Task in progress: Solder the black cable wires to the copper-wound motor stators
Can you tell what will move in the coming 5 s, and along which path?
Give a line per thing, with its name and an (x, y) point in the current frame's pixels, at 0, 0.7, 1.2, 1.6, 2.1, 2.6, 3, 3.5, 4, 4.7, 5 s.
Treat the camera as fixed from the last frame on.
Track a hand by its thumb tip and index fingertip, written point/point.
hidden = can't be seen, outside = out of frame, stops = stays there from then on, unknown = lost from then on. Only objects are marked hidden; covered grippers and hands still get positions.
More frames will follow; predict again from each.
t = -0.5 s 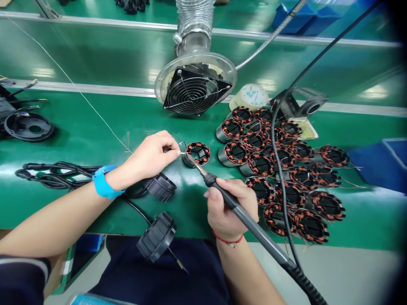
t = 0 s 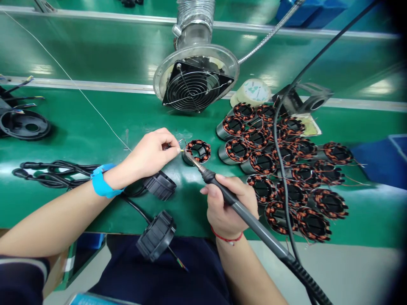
soldering iron: (237, 206) (241, 207) (219, 174) (225, 180) (216, 217) (207, 200) (210, 193) (237, 189) (210, 171) (219, 166) (225, 169)
left hand: (177, 149)/(177, 156) (177, 150)/(177, 155) (176, 149)/(177, 154) (176, 147)/(179, 153) (173, 137)/(169, 140) (173, 153)/(170, 154) (174, 151)/(172, 151) (168, 151)/(167, 157) (176, 160)/(169, 164) (189, 153)/(189, 159) (183, 154)/(184, 160)
right hand: (207, 185)/(215, 177) (209, 186)/(222, 175) (199, 159)/(201, 139) (206, 163)/(211, 140) (190, 191)/(193, 186) (186, 175)/(188, 169) (188, 172)/(189, 168) (215, 174)/(223, 151) (193, 158)/(194, 139) (196, 156)/(209, 134) (203, 162)/(207, 137)

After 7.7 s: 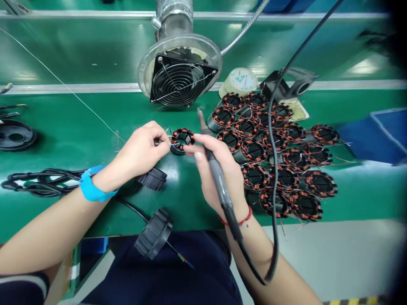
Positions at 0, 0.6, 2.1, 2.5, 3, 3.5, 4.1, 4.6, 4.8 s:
soldering iron: (218, 176) (182, 149) (190, 153) (194, 145) (186, 158) (189, 159) (189, 152) (215, 148) (200, 160)
copper-wound motor stator: (182, 141) (176, 142) (176, 158) (177, 156) (174, 155) (175, 156) (176, 148) (148, 118) (148, 118)
copper-wound motor stator: (228, 141) (228, 141) (228, 141) (228, 141) (228, 141) (228, 141) (228, 141) (222, 144) (193, 147)
black motor cap with cable: (153, 178) (145, 180) (142, 172) (144, 179) (142, 169) (146, 170) (147, 174) (130, 142) (130, 142)
left hand: (166, 143)/(166, 150) (162, 151)/(154, 153) (162, 139)/(156, 149) (171, 154)/(164, 160) (169, 151)/(160, 151) (173, 148)/(161, 152) (172, 150)/(168, 160) (107, 88)/(120, 92) (173, 159)/(171, 172)
right hand: (195, 157)/(192, 137) (177, 153)/(168, 126) (175, 150)/(173, 128) (175, 141)/(178, 122) (175, 158)/(168, 139) (176, 156)/(173, 135) (178, 147)/(177, 126) (213, 145)/(217, 133) (198, 156)/(189, 145)

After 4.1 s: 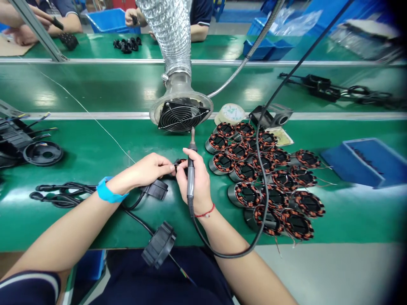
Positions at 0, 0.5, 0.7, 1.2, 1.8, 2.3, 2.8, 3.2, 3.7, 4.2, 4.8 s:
soldering iron: (191, 171) (214, 168) (200, 178) (202, 198) (197, 189) (197, 189) (197, 188) (204, 185) (228, 205) (229, 213) (227, 215)
copper-wound motor stator: (180, 167) (157, 141) stops
copper-wound motor stator: (221, 164) (219, 166) (194, 167) (185, 192) (183, 184) (185, 184) (186, 184) (190, 178) stops
black motor cap with cable: (156, 189) (144, 162) stops
black motor cap with cable: (159, 246) (159, 246) (159, 246) (159, 246) (159, 246) (159, 246) (159, 246) (163, 248) (157, 214) (161, 216) hidden
left hand: (177, 169)/(173, 178) (131, 122)/(139, 124) (178, 177)/(175, 188) (171, 187)/(171, 191) (179, 170)/(174, 180) (179, 176)/(174, 187) (180, 199)/(176, 206) (187, 252)/(183, 243) (167, 195)/(162, 206) (174, 200)/(171, 200) (180, 209)/(179, 213)
right hand: (182, 166)/(181, 150) (212, 166)/(215, 156) (199, 175)/(191, 165) (192, 203)/(185, 177) (179, 194)/(183, 173) (179, 194)/(185, 172) (181, 191)/(186, 170) (189, 187)/(194, 165) (208, 197)/(210, 180) (204, 203)/(209, 185) (197, 212)/(205, 184)

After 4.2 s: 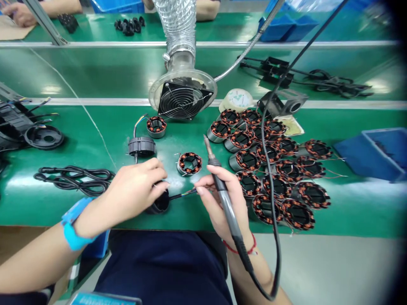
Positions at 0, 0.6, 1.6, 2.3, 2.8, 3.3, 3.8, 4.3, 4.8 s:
soldering iron: (225, 197) (222, 198) (214, 184) (225, 187) (224, 193) (221, 193) (219, 192) (206, 172) (194, 171)
black motor cap with cable: (158, 200) hidden (162, 200) (152, 184) stops
left hand: (170, 185)/(167, 185) (176, 193)/(176, 197) (183, 178)/(178, 182) (170, 159)/(168, 163) (168, 159)/(168, 162) (169, 158)/(169, 161) (169, 156)/(170, 161) stops
right hand: (200, 188)/(206, 169) (192, 196)/(201, 167) (190, 180)/(200, 160) (211, 174)/(213, 164) (205, 182)/(208, 175) (202, 183)/(205, 175) (200, 183)/(203, 173) (188, 159)/(188, 143) (179, 165)/(181, 146)

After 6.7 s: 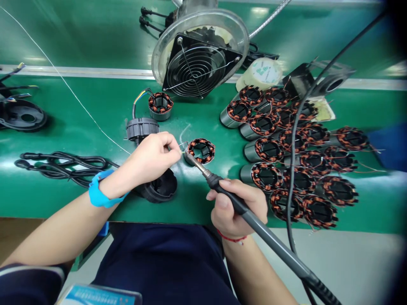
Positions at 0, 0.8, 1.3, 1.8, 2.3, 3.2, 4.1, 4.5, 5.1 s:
soldering iron: (245, 212) (244, 199) (220, 173) (204, 168) (216, 171) (214, 164) (258, 217) stops
right hand: (214, 194)/(219, 183) (214, 181)/(234, 158) (201, 159)/(208, 135) (189, 161)/(192, 138) (192, 160)/(202, 132) (196, 151)/(203, 126) (227, 202)/(227, 185) (228, 201)/(228, 184) (228, 201)/(231, 181)

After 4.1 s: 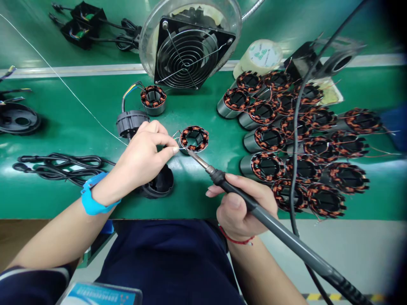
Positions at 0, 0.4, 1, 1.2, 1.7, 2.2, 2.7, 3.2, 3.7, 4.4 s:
soldering iron: (254, 208) (252, 207) (251, 208) (250, 199) (217, 168) (202, 150) (209, 155) (209, 159) (213, 159) (213, 160)
copper-wound motor stator: (194, 140) (194, 140) (194, 140) (194, 140) (190, 139) (185, 143) (192, 165) (193, 168) (191, 168) (189, 168)
black motor cap with cable: (157, 180) (157, 180) (157, 180) (157, 180) (156, 181) (153, 180) (152, 175) (156, 173) (151, 171) (148, 178)
left hand: (176, 147)/(178, 154) (176, 147)/(178, 154) (176, 147)/(177, 153) (176, 146)/(177, 152) (175, 145)/(178, 152) (160, 142)/(161, 124) (174, 141)/(162, 163) (188, 150)/(177, 157) (188, 147)/(178, 155) (182, 154)/(168, 158)
right hand: (223, 195)/(223, 177) (223, 194)/(223, 176) (223, 193)/(225, 172) (221, 182)/(234, 158) (197, 159)/(198, 130) (192, 144)/(178, 120) (193, 146)/(190, 127) (195, 147)/(189, 127) (202, 146)/(196, 123) (200, 150)/(194, 127)

